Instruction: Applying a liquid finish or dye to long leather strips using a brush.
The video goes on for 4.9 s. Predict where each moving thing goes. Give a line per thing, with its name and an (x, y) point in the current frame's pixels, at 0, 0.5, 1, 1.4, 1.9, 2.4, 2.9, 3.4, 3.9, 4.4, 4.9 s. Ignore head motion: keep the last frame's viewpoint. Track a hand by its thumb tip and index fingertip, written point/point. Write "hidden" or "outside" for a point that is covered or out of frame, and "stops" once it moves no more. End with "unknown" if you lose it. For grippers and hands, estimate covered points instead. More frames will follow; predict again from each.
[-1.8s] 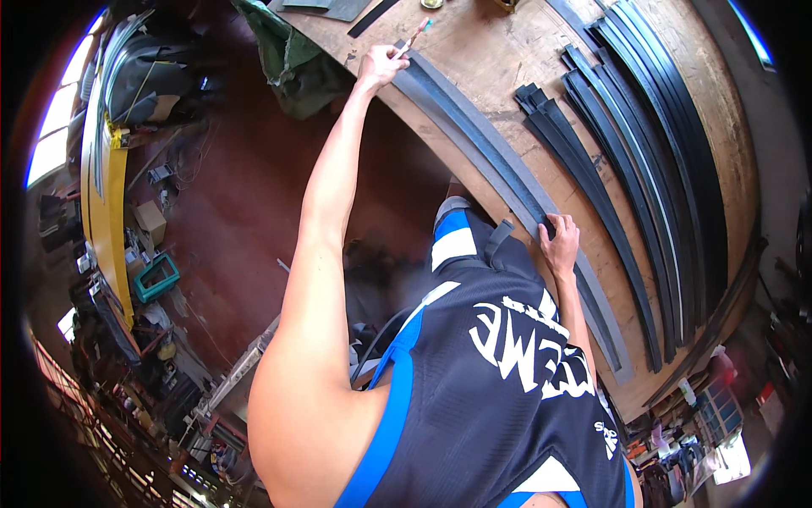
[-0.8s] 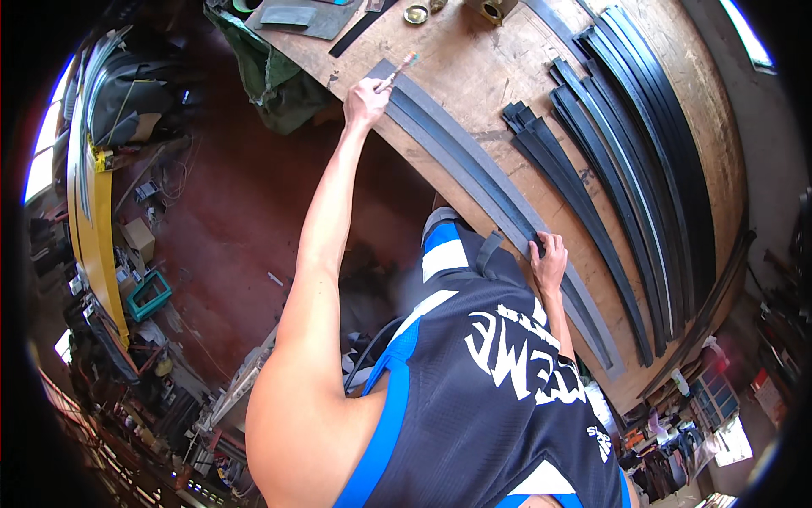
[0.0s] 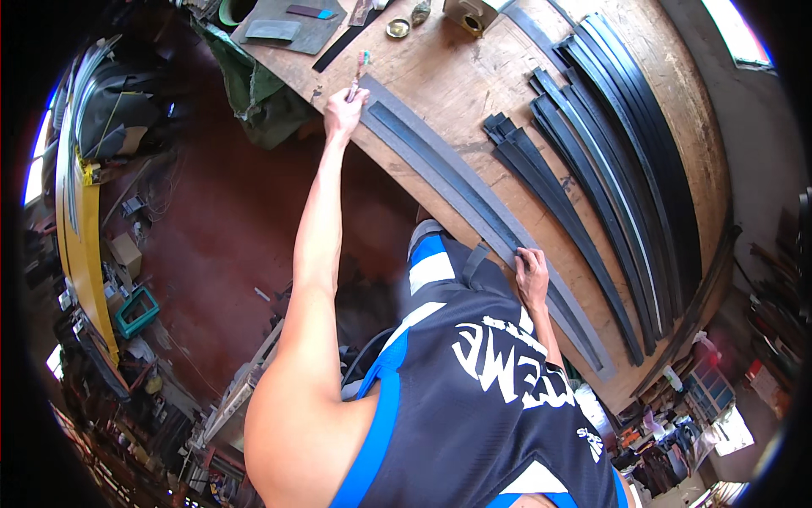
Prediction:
toothbrush: (358, 77) (440, 49) (462, 33) (464, 31) (464, 28) (463, 26) (473, 47) (452, 39) (290, 66) (405, 146) (455, 180)
long black leather strip: (482, 207) (486, 210) (486, 210) (486, 210) (486, 210) (486, 210) (486, 210) (486, 210) (486, 210) (496, 226) (497, 221)
left hand: (366, 91)/(363, 96) (425, 66)/(429, 60) (447, 39)/(453, 45) (453, 33)/(455, 41) (462, 24)/(457, 30) (445, 26)/(446, 30) (462, 56)/(468, 53) (448, 57)/(454, 54) (282, 92)/(290, 84) (388, 160)/(387, 152) (444, 172)/(441, 169)
right hand: (520, 257)/(522, 251) (559, 142)/(557, 134) (504, 9)/outside (514, 19)/outside (512, 18)/outside (513, 16)/outside (514, 14)/outside (509, 11)/outside (502, 20)/outside (516, 228)/(518, 230) (500, 232)/(507, 224)

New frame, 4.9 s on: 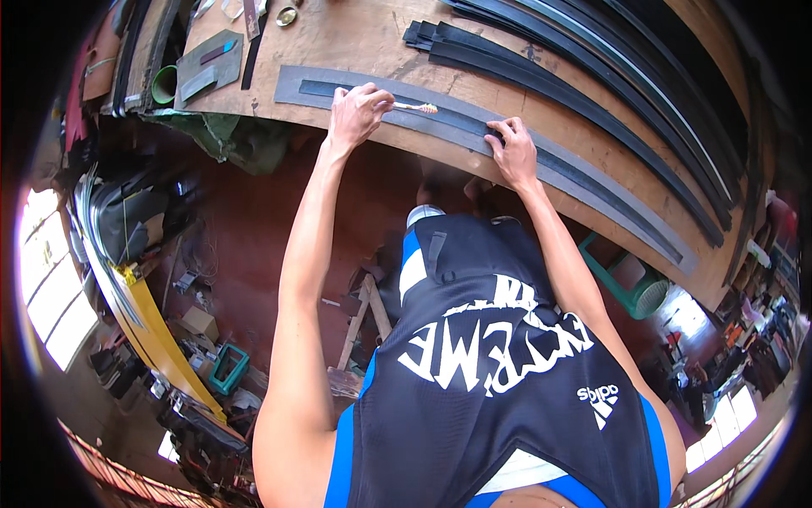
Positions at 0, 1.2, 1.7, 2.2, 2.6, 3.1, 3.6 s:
toothbrush: (409, 107) (409, 113) (334, 96) (347, 102) (330, 95) (300, 92) (289, 93)
left hand: (392, 105)/(389, 104) (396, 113)/(389, 111) (325, 96)/(319, 96) (331, 102)/(329, 102) (320, 97)/(316, 99) (292, 95)/(287, 96) (281, 97)/(277, 99)

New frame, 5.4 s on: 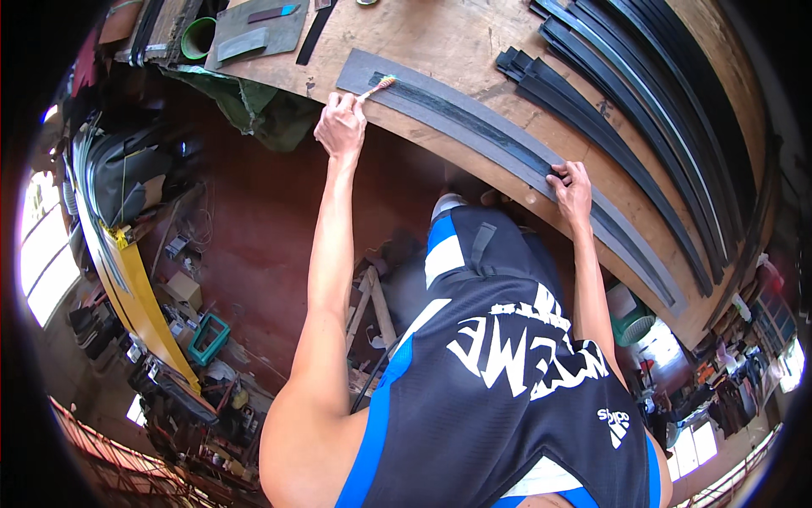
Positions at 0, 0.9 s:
toothbrush: (373, 90) (468, 133)
left hand: (360, 100)/(355, 105) (452, 137)/(445, 140)

